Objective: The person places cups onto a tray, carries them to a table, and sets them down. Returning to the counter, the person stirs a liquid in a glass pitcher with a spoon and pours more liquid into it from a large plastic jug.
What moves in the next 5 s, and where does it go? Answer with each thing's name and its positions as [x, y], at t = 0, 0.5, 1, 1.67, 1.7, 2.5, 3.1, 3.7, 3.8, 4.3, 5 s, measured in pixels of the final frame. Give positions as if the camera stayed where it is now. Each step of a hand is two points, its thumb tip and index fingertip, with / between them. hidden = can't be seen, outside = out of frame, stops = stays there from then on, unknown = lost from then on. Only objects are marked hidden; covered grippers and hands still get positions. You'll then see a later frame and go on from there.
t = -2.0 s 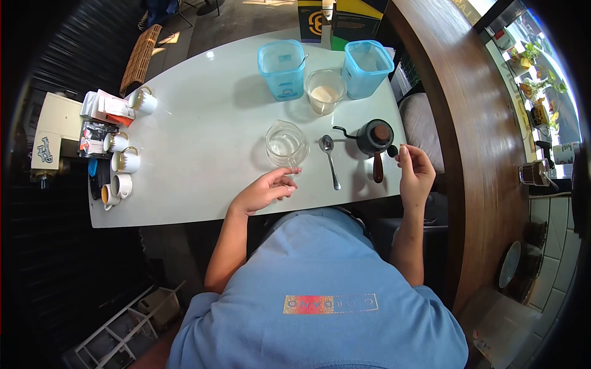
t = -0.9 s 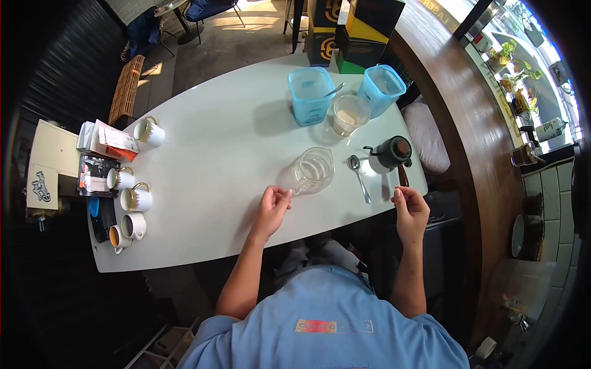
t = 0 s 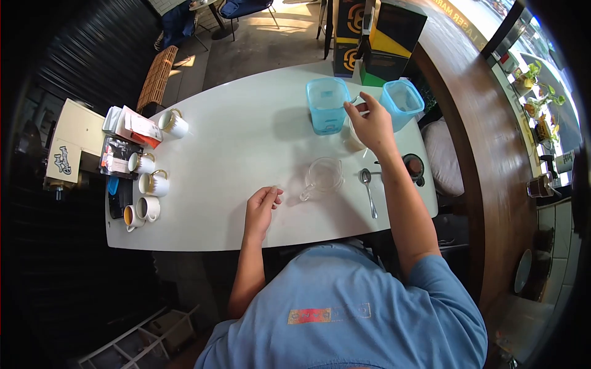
long metal spoon: [352, 101] [332, 104] [373, 95] [388, 132] [388, 131] [390, 129] [392, 148] [374, 173] [389, 160] [398, 135] [383, 134]
left hand: [274, 188]/[281, 193] [273, 189]/[275, 189] [273, 185]/[276, 185] [287, 183]/[289, 183] [287, 184]/[289, 183] [290, 182]/[291, 181] [309, 193]/[309, 189] [310, 193]/[310, 201] [310, 195]/[308, 203] [311, 196]/[307, 203] [307, 193]/[307, 202]
right hand: [350, 103]/[360, 94] [339, 94]/[338, 90] [413, 95]/[404, 93] [413, 130]/[408, 127] [412, 129]/[408, 127] [417, 128]/[411, 126] [438, 153]/[426, 149] [408, 202]/[406, 191] [425, 191]/[423, 180] [431, 145]/[424, 139] [404, 135]/[402, 132]

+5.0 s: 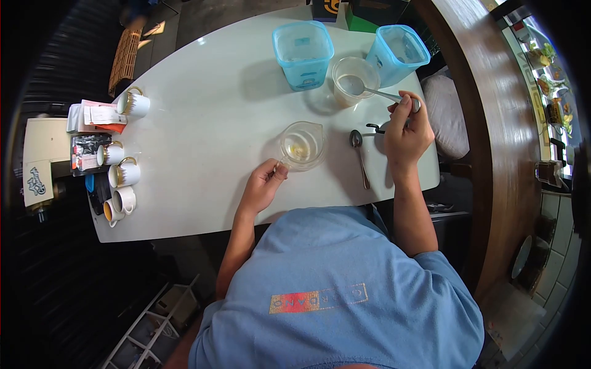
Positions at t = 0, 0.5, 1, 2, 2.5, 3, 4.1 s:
small clear glass pitcher: [301, 146] [302, 145] [303, 144] [297, 143] [305, 151] [308, 153] [318, 165]
long metal spoon: [377, 92] [383, 92] [402, 97] [399, 100] [378, 96] [380, 98] [382, 101]
black gooseneck kettle: [385, 131] [385, 131] [385, 131] [385, 131] [385, 131] [385, 131] [411, 156]
left hand: [284, 165]/[285, 175] [284, 164]/[284, 174] [285, 164]/[286, 175] [278, 171]/[280, 179] [285, 174]/[285, 181] [289, 175]/[286, 184] [297, 181]/[291, 193]
right hand: [406, 96]/[403, 91] [417, 97]/[411, 93] [451, 116]/[442, 108] [442, 125]/[436, 115] [411, 102]/[406, 98] [408, 106]/[410, 99] [427, 178]/[413, 177]

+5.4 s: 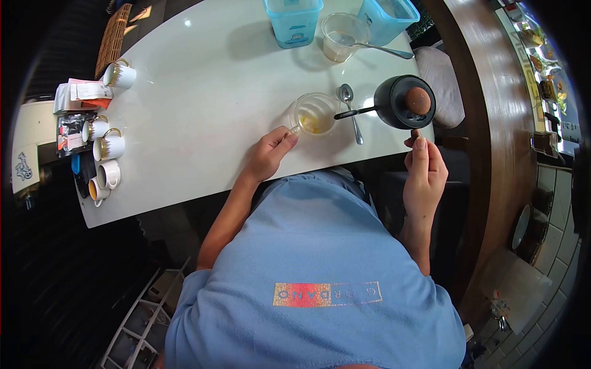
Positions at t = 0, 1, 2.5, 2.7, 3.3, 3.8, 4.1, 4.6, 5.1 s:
small clear glass pitcher: [315, 114] [322, 119] [322, 118] [325, 118] [319, 120] [320, 132] [325, 120] [323, 125] [320, 124]
left hand: [294, 134]/[289, 147] [298, 136]/[293, 150] [302, 135]/[299, 149] [303, 134]/[297, 149] [295, 137]/[291, 152] [297, 145]/[292, 159] [307, 140]/[302, 153] [305, 142]/[299, 157] [303, 141]/[296, 156]

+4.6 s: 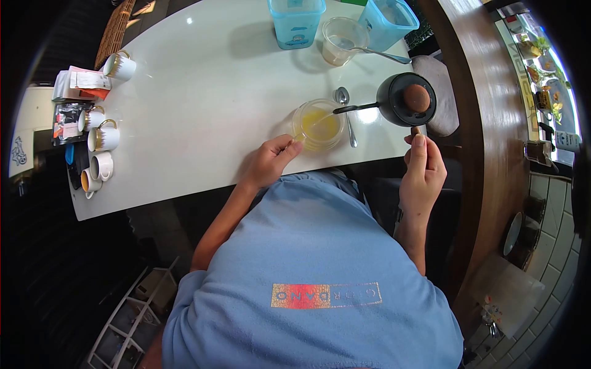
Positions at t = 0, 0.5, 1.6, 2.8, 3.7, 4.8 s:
small clear glass pitcher: [319, 125] [316, 124] [307, 111] hidden [307, 109] [305, 108]
black gooseneck kettle: [406, 100] [406, 99] [398, 103] [393, 100] stops
small metal spoon: [348, 118] [348, 118] [348, 118] [348, 118] [372, 129] [300, 107]
left hand: [300, 142]/[293, 156] [298, 141]/[290, 155] [292, 129]/[285, 146] unknown
right hand: [419, 136]/[407, 135] [419, 134]/[406, 135] [413, 125]/[397, 128] [406, 136]/[422, 133] [387, 138]/[392, 135] [317, 107]/[316, 100]

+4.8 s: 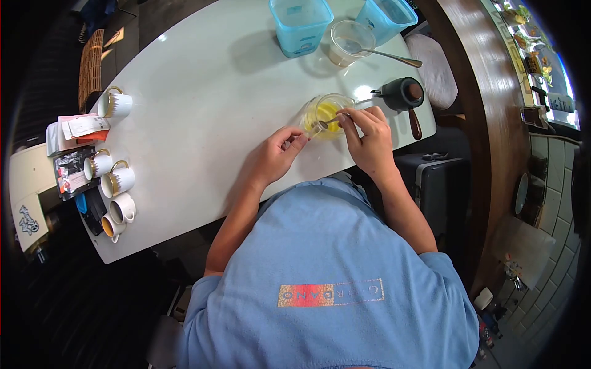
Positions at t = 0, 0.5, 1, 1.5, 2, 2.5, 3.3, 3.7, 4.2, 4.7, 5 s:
small metal spoon: [331, 121] [330, 113] [334, 108] [332, 108] [338, 111] [336, 110] [338, 114] [334, 104] [340, 111] stops
right hand: [344, 118]/[342, 111] [340, 116]/[338, 109] [342, 115]/[341, 107] [343, 107]/[340, 101] [346, 110]/[342, 106] [343, 113]/[339, 106] [346, 114]/[344, 109] [350, 105]/[345, 99] [354, 96]/[350, 87] [382, 77]/[382, 72] [397, 55]/[392, 54]

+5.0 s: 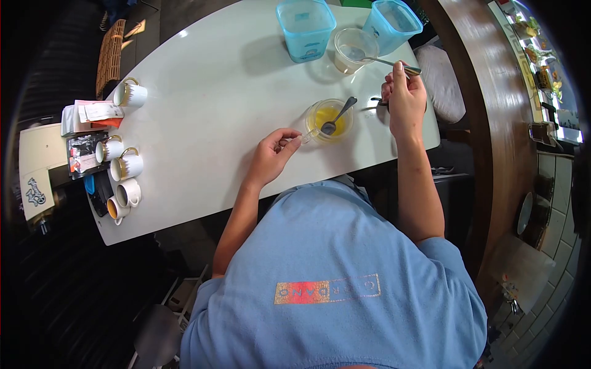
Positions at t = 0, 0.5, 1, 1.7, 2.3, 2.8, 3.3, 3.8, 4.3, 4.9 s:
long metal spoon: [382, 61] [378, 59] [410, 69] [390, 135] [390, 62] [374, 57] [393, 60] [395, 63] [402, 114] [387, 137]
right hand: [397, 63]/[394, 62] [401, 60]/[390, 59] [444, 83]/[429, 76] [415, 176]/[410, 162] [412, 68]/[404, 65] [395, 56]/[388, 56] [414, 66]/[404, 63] [421, 71]/[411, 67] [441, 142]/[429, 129] [416, 174]/[409, 162]

